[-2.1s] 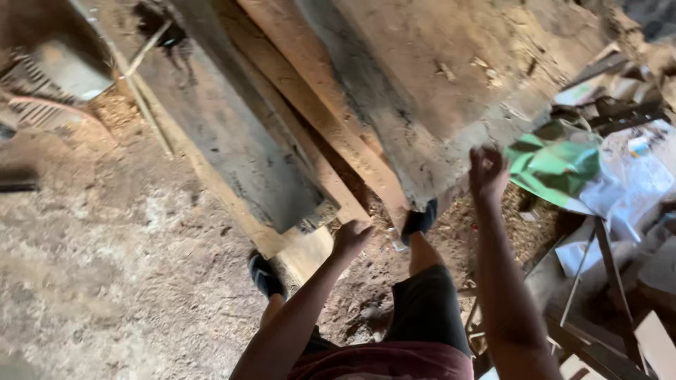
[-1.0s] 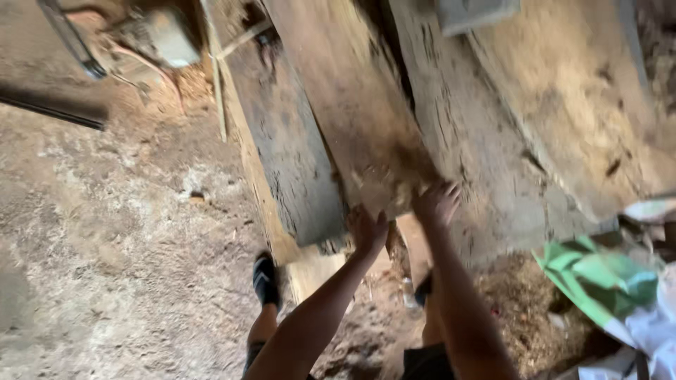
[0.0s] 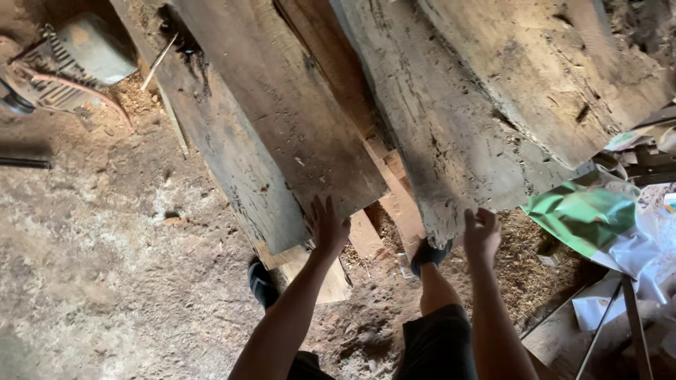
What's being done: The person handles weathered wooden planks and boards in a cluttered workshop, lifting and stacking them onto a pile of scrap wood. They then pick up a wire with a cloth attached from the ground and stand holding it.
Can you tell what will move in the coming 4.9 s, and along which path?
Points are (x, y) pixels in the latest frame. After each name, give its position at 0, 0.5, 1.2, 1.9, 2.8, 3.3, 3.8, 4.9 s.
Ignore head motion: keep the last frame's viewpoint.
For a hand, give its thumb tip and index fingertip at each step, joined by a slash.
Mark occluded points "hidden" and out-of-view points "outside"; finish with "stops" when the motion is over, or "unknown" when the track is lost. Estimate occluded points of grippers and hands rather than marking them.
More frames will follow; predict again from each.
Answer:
wide cracked grey plank: (444, 127) (444, 127) (444, 127) (454, 109) (274, 118) (267, 142) (262, 144) (312, 141)
left hand: (349, 217)/(327, 191) (407, 210)/(395, 200) (344, 174)/(289, 143) (448, 191)/(442, 188) (248, 247)/(257, 244) (209, 230)/(208, 239) (203, 229)/(208, 250) (281, 264)/(278, 274)
right hand: (467, 205)/(479, 205) outside (416, 92)/(431, 97) (482, 196)/(461, 193) (274, 260)/(256, 246) (357, 251)/(361, 262) (338, 220)/(368, 230) (390, 246)/(415, 269)

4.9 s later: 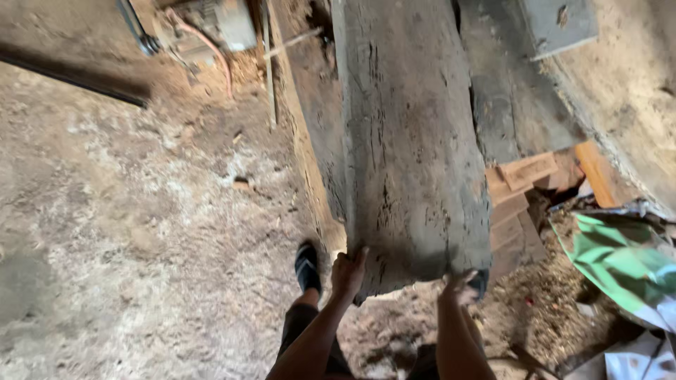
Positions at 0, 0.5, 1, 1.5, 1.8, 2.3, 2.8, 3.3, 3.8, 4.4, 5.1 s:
wide cracked grey plank: (412, 148) (385, 141) (338, 173) stops
wide rotted tan slab: (628, 95) (628, 95) (595, 151) (585, 129) (546, 111) (475, 140) (406, 146) (419, 168) stops
left hand: (368, 249)/(352, 261) (342, 250)/(326, 243) (451, 192)/(440, 170) (451, 191)/(437, 167) (463, 186)/(446, 162) (405, 226)/(385, 208) (281, 249)/(275, 249) outside/(364, 347) unknown
right hand: (469, 257)/(483, 287) (524, 274)/(520, 285) outside/(669, 202) outside/(667, 174) (597, 210)/(581, 226) (526, 283)/(500, 285) (475, 280)/(478, 284) (376, 326)/(396, 302) outside outside outside/(419, 363)

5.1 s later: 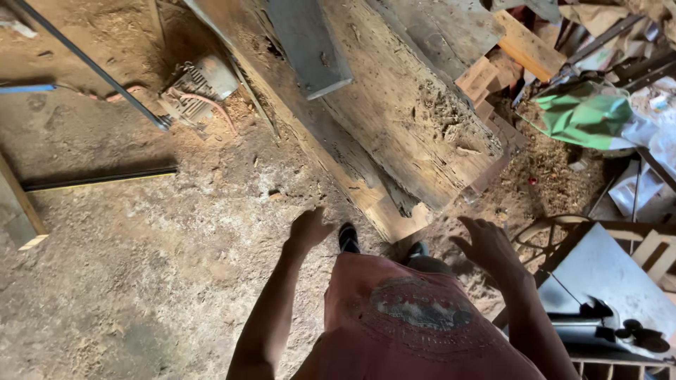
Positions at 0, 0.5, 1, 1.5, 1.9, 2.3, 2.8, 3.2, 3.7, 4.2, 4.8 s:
wide rotted tan slab: (396, 106) (396, 106) (402, 112) (398, 116) (409, 117) (403, 105) (405, 104) (406, 101) (408, 97) stops
smooth blue-grey plank: (312, 44) (312, 44) (312, 44) (305, 71) (345, 58) (330, 31) stops
left hand: (336, 225)/(322, 207) (375, 222)/(358, 208) (338, 139)/(310, 150) (309, 81)/(293, 101) (374, 87)/(342, 81) (377, 124)/(338, 106) (381, 121)/(339, 95) (381, 120)/(342, 98) (380, 121)/(342, 95) (382, 117)/(339, 94) (377, 123)/(340, 107)
right hand: (451, 240)/(459, 219) (447, 217)/(454, 197) (468, 168)/(472, 173) (457, 176)/(458, 202) (458, 182)/(464, 205) (454, 188)/(457, 212) (456, 186)/(461, 208) (454, 182)/(461, 207) (437, 178)/(471, 168) (423, 182)/(468, 157) (423, 181)/(467, 160)

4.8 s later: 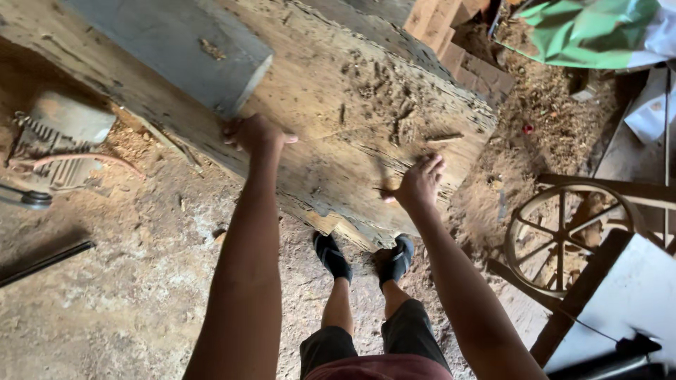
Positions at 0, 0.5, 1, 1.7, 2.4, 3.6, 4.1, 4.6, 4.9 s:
left hand: (296, 136)/(237, 130) (313, 144)/(253, 117) (356, 165)/(299, 119) (345, 172)/(299, 129) outside (497, 55)/(468, 26) outside outside outside
right hand: (381, 197)/(434, 154) (373, 195)/(426, 148) (375, 194)/(427, 144) (419, 179)/(426, 147) outside (531, 122)/(515, 118) (543, 58)/(544, 86) outside outside

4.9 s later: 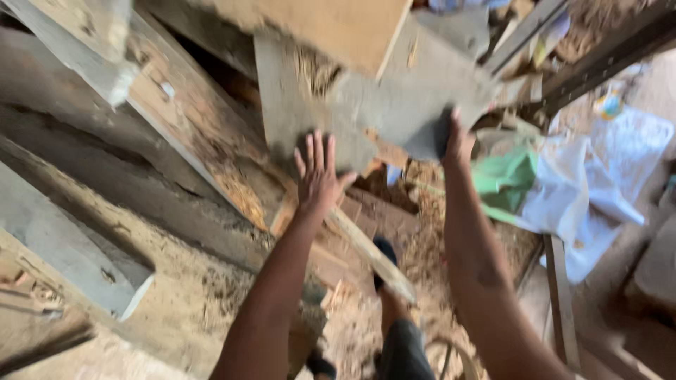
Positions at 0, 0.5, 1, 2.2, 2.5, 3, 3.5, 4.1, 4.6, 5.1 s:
thick grey and orange plank: (417, 95) (382, 140) (374, 145) (371, 146) (371, 146) (371, 146) (371, 146) (369, 150) (347, 92) (340, 14)
wide tan board with knot: (317, 26) (317, 26) (317, 26) outside outside (102, 101) (86, 179) stops
left hand: (358, 170)/(330, 131) (322, 212)/(293, 176) (332, 207)/(291, 169) (329, 213)/(297, 177) (327, 207)/(294, 174) (311, 244)/(288, 237) (336, 261)/(317, 254) (385, 203)/(364, 211) (424, 130)/(382, 163) (470, 76)/(466, 70)
right hand: (458, 99)/(455, 100) (416, 160)/(415, 166) (407, 165)/(457, 115) outside outside (260, 106)/(293, 62) (383, 115)/(400, 98) (399, 146)/(407, 133) (426, 131)/(452, 102) (475, 76)/(505, 37)

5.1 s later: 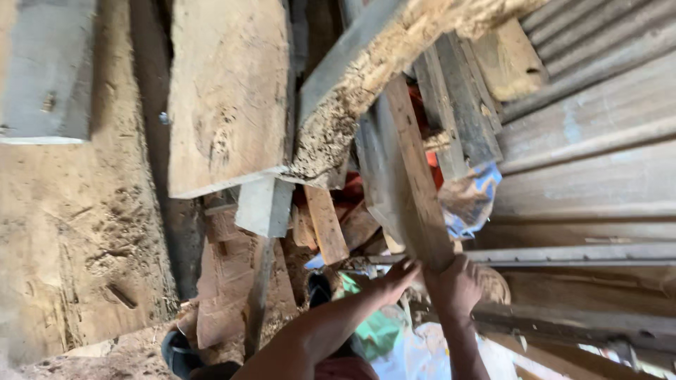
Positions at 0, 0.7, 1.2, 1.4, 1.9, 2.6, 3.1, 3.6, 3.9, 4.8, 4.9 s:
thick grey and orange plank: (407, 169) (395, 175) (396, 176) (397, 175) (390, 164) (373, 162) (371, 158) (372, 160) (375, 157) (206, 148) (203, 147)
angled termite-eaten grey wood piece: (349, 90) (349, 90) (339, 114) (334, 123) (315, 185) (224, 287) (106, 223) (138, 210) (110, 218) stops
left hand: (425, 259)/(421, 254) (331, 232)/(305, 229) (291, 172)/(296, 165) (285, 180)/(292, 174) (269, 249)/(284, 239) (147, 325)/(160, 318) (52, 223)/(59, 212) (134, 207)/(115, 216) (345, 263)/(339, 252) (180, 267)/(144, 247) (224, 269)/(207, 249)
right hand: (428, 261)/(455, 258) (405, 268)/(423, 263) (406, 276)/(434, 257) (411, 269)/(430, 257) (405, 272)/(422, 257) (358, 267)/(392, 254) (362, 284)/(403, 263) (414, 255)/(403, 247) (416, 250)/(404, 245) (227, 299)/(230, 296) (312, 268)/(314, 263)

